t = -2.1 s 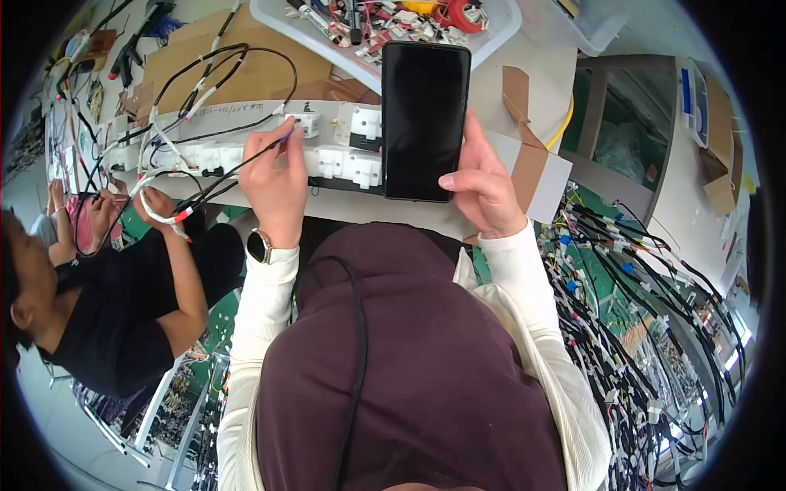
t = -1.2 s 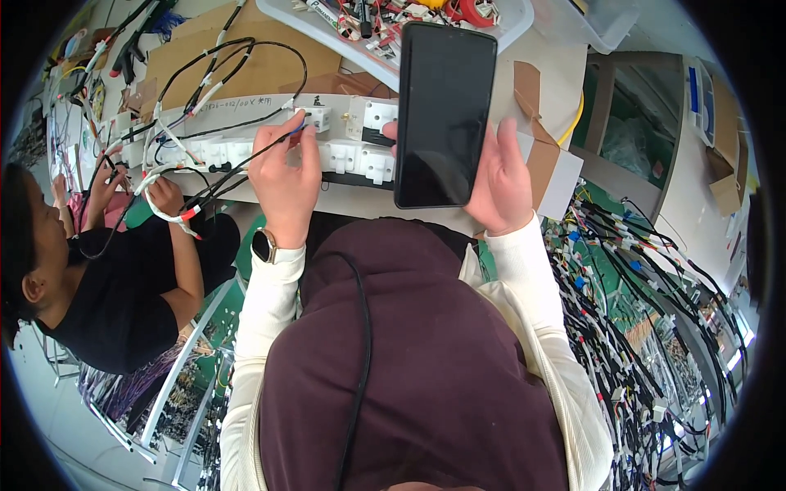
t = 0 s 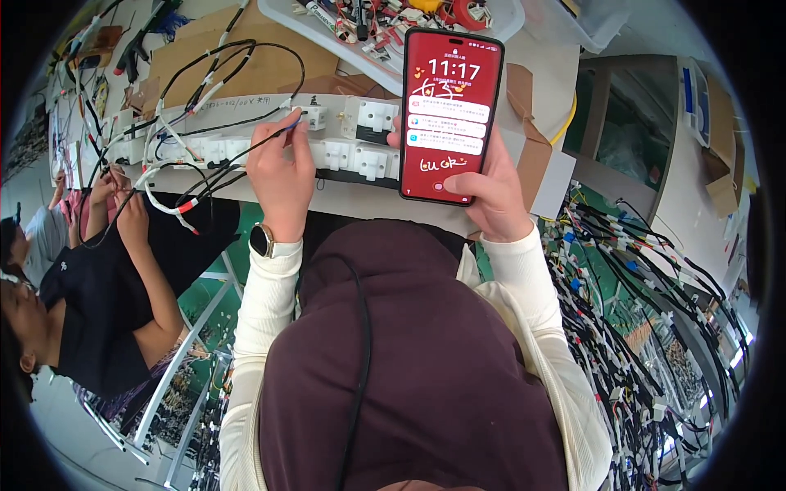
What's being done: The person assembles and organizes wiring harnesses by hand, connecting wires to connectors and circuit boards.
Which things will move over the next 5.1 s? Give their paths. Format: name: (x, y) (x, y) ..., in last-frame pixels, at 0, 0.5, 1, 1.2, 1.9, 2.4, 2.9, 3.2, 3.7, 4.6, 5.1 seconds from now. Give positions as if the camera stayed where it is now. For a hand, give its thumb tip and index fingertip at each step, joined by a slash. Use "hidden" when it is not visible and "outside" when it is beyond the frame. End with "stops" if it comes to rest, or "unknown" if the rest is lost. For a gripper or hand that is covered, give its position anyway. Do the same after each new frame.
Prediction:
black smartphone: (451, 117) (447, 118) (449, 116) (446, 119) (438, 125) (446, 117) (453, 129) (447, 128) (439, 129) (422, 136) (423, 130)
right hand: (462, 142)/(436, 91) (490, 127)/(440, 88) (481, 134)/(462, 89) (478, 138)/(459, 90) (463, 149)/(451, 97) (476, 135)/(458, 95) (443, 143)/(453, 99) (436, 153)/(450, 99) (451, 172)/(446, 98) (447, 222)/(454, 82) (464, 202)/(457, 76)

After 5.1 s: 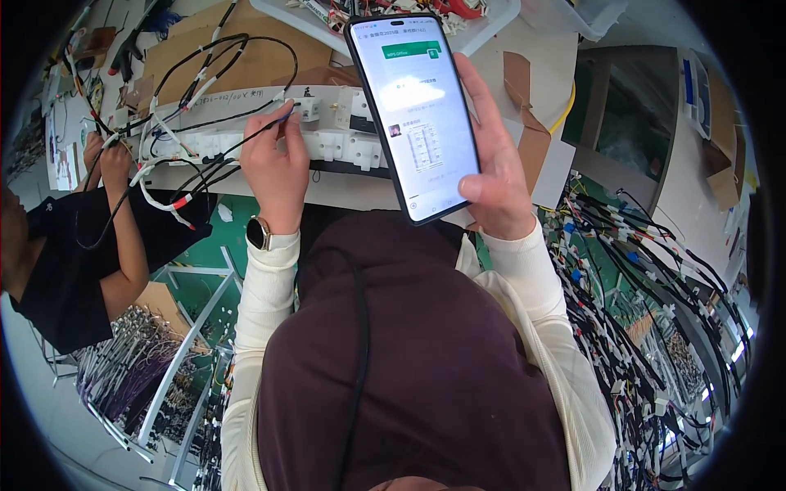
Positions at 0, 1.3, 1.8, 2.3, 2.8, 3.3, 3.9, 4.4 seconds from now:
black smartphone: (416, 118) (556, 100) (546, 104) (535, 99) (530, 101) (526, 110) (495, 150) (495, 146)
black wiring harness with red and white tape: (160, 118) (156, 116) (156, 116) (156, 116) (156, 116) (156, 116) (158, 149) (139, 125)
left hand: (295, 116)/(293, 108) (405, 204)/(416, 184) (462, 217)/(491, 200) (481, 198)/(504, 176) (419, 200)/(443, 178) (225, 169)/(196, 131) (192, 174)/(195, 169) (145, 139)/(154, 129)
right hand: (458, 189)/(451, 63) (587, 101)/(566, 83) (580, 103)/(558, 86) (566, 96)/(548, 92) (564, 85)/(539, 68) (513, 151)/(535, 96) (516, 182)/(526, 154) (507, 188)/(528, 153)

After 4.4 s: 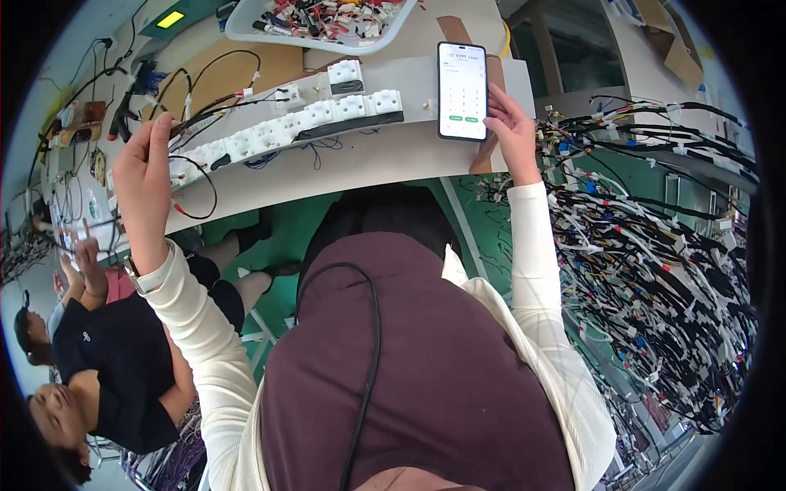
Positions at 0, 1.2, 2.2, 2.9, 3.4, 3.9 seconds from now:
black wiring harness with red and white tape: (154, 125) (145, 125) (150, 104) (149, 108) (144, 114) (73, 341)
left hand: (163, 121)/(168, 124) (146, 101)/(150, 107) (153, 79)/(152, 89) (154, 78)/(151, 94) (155, 84)/(152, 98) (27, 327)/(38, 308)
right hand: (487, 119)/(490, 85) (483, 124)/(495, 88) (461, 119)/(497, 85) (492, 119)/(510, 89) (473, 114)/(494, 86) (467, 118)/(485, 85)

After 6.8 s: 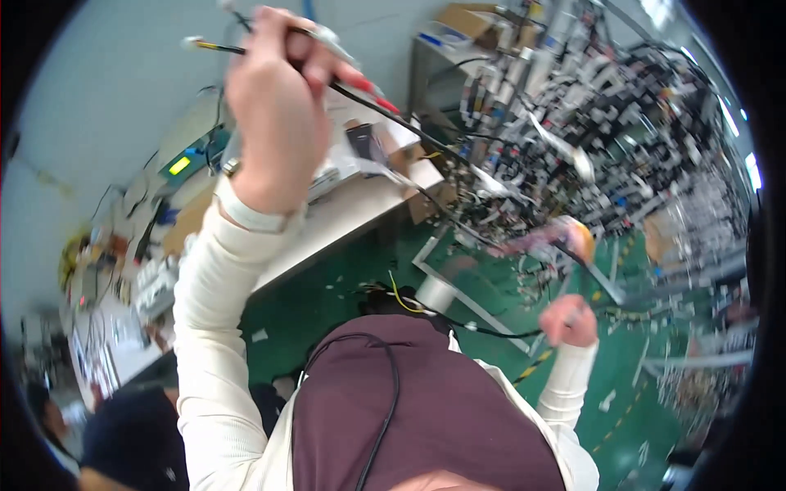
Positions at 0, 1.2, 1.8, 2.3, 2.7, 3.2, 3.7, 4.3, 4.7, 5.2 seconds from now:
black wiring harness with red and white tape: (473, 172) (541, 50) hidden hidden hidden hidden hidden hidden hidden hidden
black wiring harness with white and blue connectors: hidden hidden hidden (213, 300) (213, 300) (194, 204) (197, 226) (190, 238) (162, 215) (219, 187)
left hand: (285, 1)/(317, 22) outside/(569, 18) (398, 159)/(381, 146) (335, 312)/(334, 308) (318, 269)/(320, 266) (290, 250)/(293, 246) (249, 274)/(258, 278) (246, 274)/(244, 281) (211, 229)/(229, 226) (241, 186)/(257, 183)

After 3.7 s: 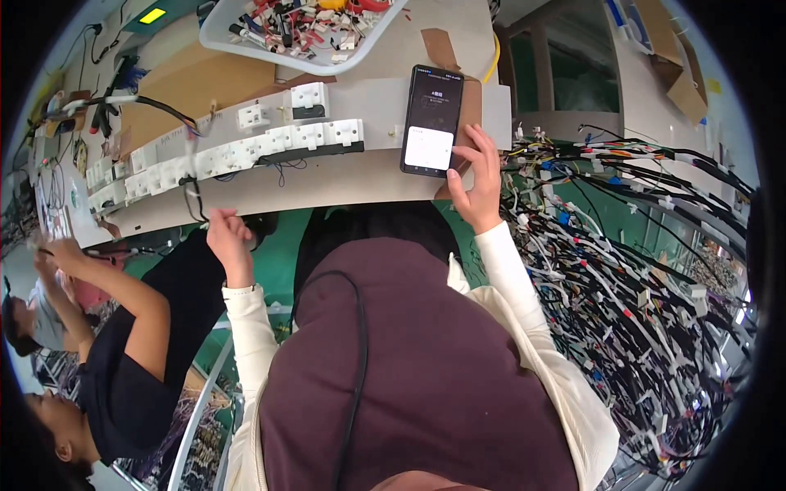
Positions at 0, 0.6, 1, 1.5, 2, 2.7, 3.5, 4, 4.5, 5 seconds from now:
black wiring harness with white and blue connectors: (166, 108) (156, 118) (99, 154) (170, 142) (194, 113) (206, 118) (149, 176) (126, 199) (142, 181) (122, 165)
left hand: (214, 210)/(225, 211) (212, 198)/(209, 201) (155, 236)/(181, 223) (191, 210)/(220, 196) (215, 177)/(246, 169) (234, 194)/(241, 179) (194, 237)/(199, 247) (165, 241)/(175, 244) (165, 231)/(182, 232) (140, 228)/(157, 220)
right hand: (453, 168)/(458, 148) (448, 171)/(454, 143) (440, 196)/(447, 167) (441, 163)/(455, 138) (401, 206)/(412, 168) (268, 215)/(262, 189) (132, 207)/(131, 198) (141, 210)/(128, 218) (147, 202)/(140, 201) (144, 182)/(134, 163)

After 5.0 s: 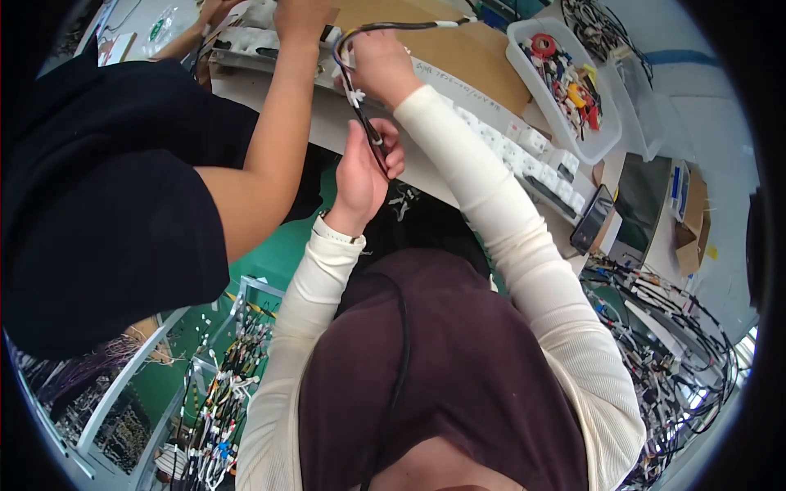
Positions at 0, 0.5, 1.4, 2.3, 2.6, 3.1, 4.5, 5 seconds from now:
black wiring harness with white and blue connectors: (356, 37) (347, 43) (375, 63) (403, 56) (378, 53) (311, 42) (351, 18) (358, 15)
left hand: (351, 120)/(389, 134) (374, 130)/(385, 125) (452, 215)/(454, 213) (472, 186)/(482, 167) (482, 198)/(485, 185) (385, 110)/(381, 104) (384, 69)/(381, 60) (369, 81)/(378, 60)
right hand: (339, 75)/(350, 48) (381, 101)/(390, 78) (474, 127)/(449, 132) (577, 138)/(555, 125) (550, 113)/(525, 98) (427, 141)/(427, 141) (411, 120)/(400, 110) (382, 115)/(397, 106)

